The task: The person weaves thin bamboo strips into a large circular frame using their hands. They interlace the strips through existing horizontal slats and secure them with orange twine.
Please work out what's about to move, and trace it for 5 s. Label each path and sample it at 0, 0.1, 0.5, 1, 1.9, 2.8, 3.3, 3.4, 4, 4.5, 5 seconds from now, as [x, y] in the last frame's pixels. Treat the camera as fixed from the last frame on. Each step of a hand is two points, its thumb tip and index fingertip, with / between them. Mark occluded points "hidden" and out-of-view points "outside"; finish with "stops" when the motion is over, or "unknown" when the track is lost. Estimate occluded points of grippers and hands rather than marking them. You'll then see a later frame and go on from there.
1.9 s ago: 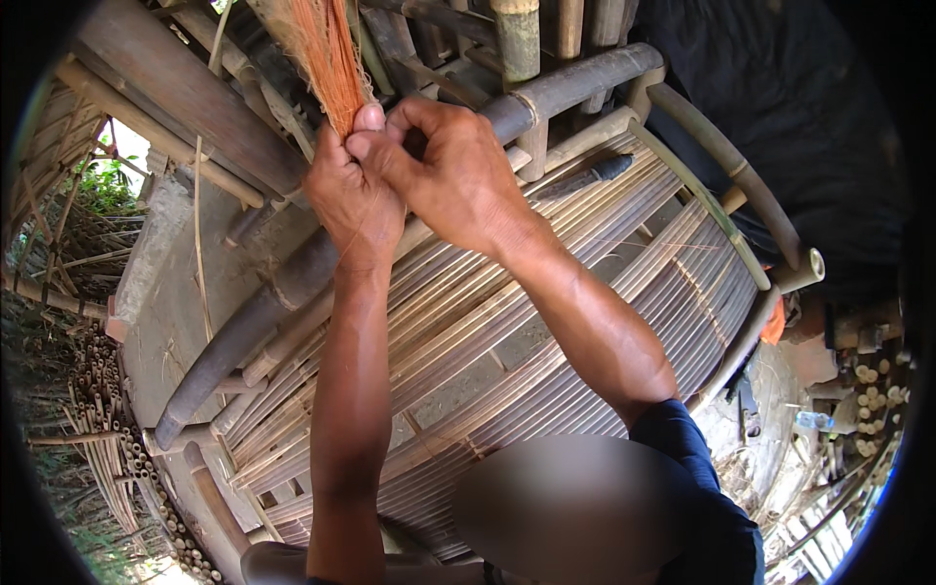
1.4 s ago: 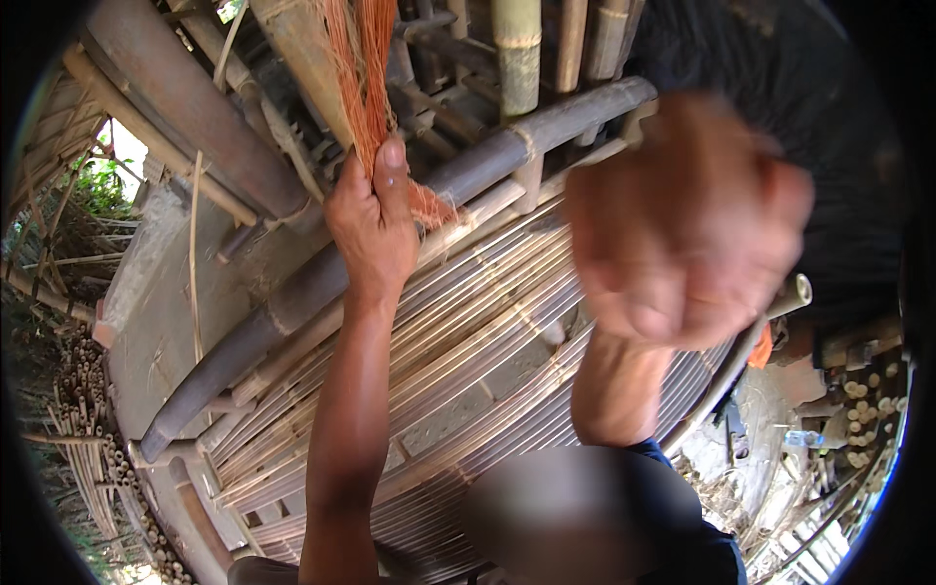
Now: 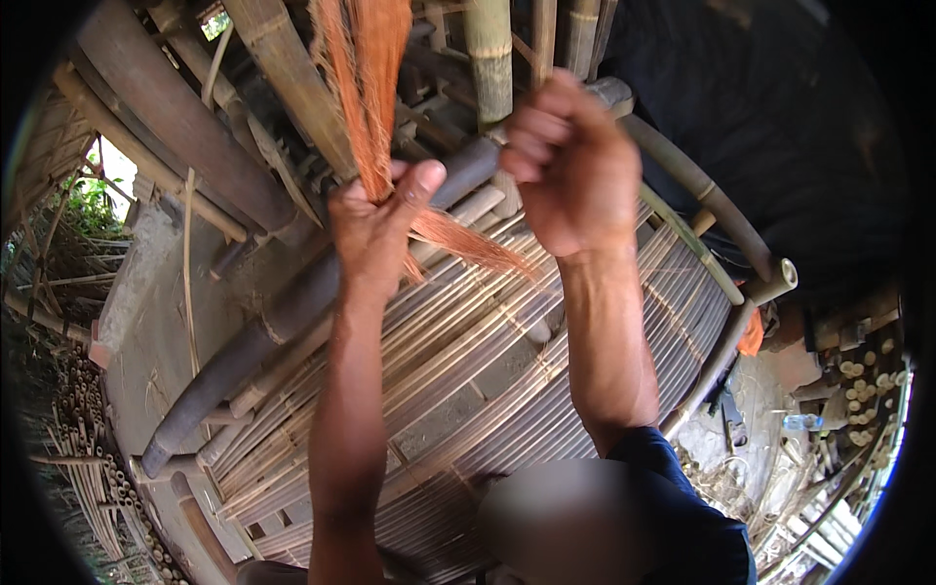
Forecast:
bundle of orange twine: [369, 124] [367, 144] [410, 134] [471, 140] [428, 142] [445, 137] [445, 137] [445, 137] hidden hidden hidden
single strand of orange twine: [532, 58] [509, 102] [550, 148] [563, 153] hidden [567, 479] [547, 459] [543, 463] [530, 434] [547, 466] [518, 425]
left hand: [434, 166]/[423, 173] [433, 176]/[426, 168] [473, 167]/[478, 153] [536, 193]/[536, 158] [508, 170]/[500, 176] [261, 294]/[275, 295] [444, 396]/[453, 376] [427, 400]/[436, 377] [506, 433]/[525, 417] [423, 381]/[437, 395] [527, 437]/[532, 438]
right hand: [559, 82]/[539, 101] [544, 163]/[527, 204] [585, 390]/[595, 393] [568, 405]/[578, 405] [563, 73]/[522, 112] outside [701, 360]/[712, 352] [698, 342]/[709, 336] [530, 445]/[534, 439] [667, 510]/[677, 512] [524, 411]/[518, 408]

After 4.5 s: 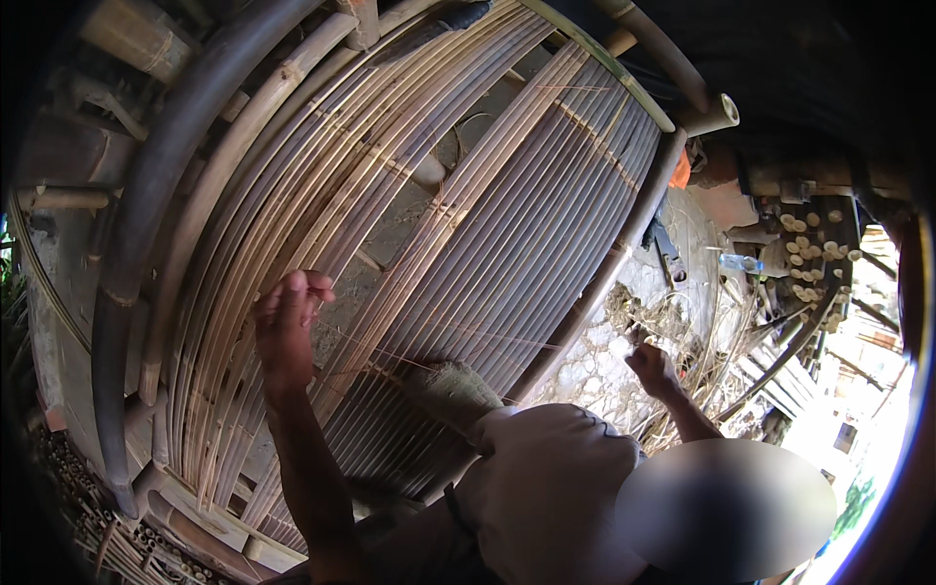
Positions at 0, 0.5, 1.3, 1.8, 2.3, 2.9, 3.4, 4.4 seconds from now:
single strand of orange twine: [483, 335] [435, 295] [407, 301] [419, 288] [425, 290] [436, 272] [435, 204] [376, 170]
left hand: [297, 271]/[321, 283] [450, 308]/[456, 307] [340, 275]/[347, 243] [410, 284]/[416, 275] [407, 283]/[422, 275] [410, 264]/[410, 254] [427, 227]/[407, 211] [365, 190]/[368, 170]
right hand: [625, 360]/[636, 362] [438, 277]/[428, 272] [420, 306]/[419, 305] [420, 311]/[418, 306] [426, 320]/[431, 321] [448, 272]/[448, 266] [435, 178]/[441, 175] [401, 185]/[396, 180]

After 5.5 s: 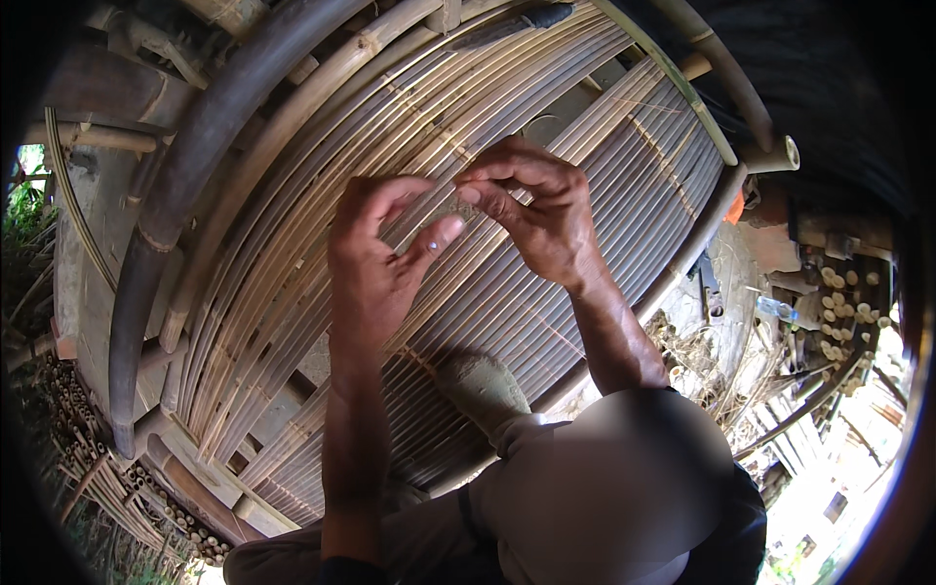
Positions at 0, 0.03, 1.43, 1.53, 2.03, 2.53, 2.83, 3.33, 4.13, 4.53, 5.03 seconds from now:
single strand of orange twine: [455, 186] [455, 186] [428, 233] [428, 230] [428, 236] [438, 216] [578, 263] hidden hidden hidden hidden
left hand: [446, 207]/[435, 198] [436, 208]/[429, 202] [416, 241]/[415, 228] [417, 241]/[417, 225] [413, 231]/[402, 229] [370, 214]/[374, 210] [517, 253]/[510, 238] [537, 241]/[520, 202] outside outside outside
right hand: [465, 207]/[454, 187] [464, 206]/[455, 187] [437, 238]/[432, 232] [438, 241]/[431, 235] [445, 265]/[446, 244] [487, 234]/[490, 232] [618, 235]/[681, 282] outside outside outside outside

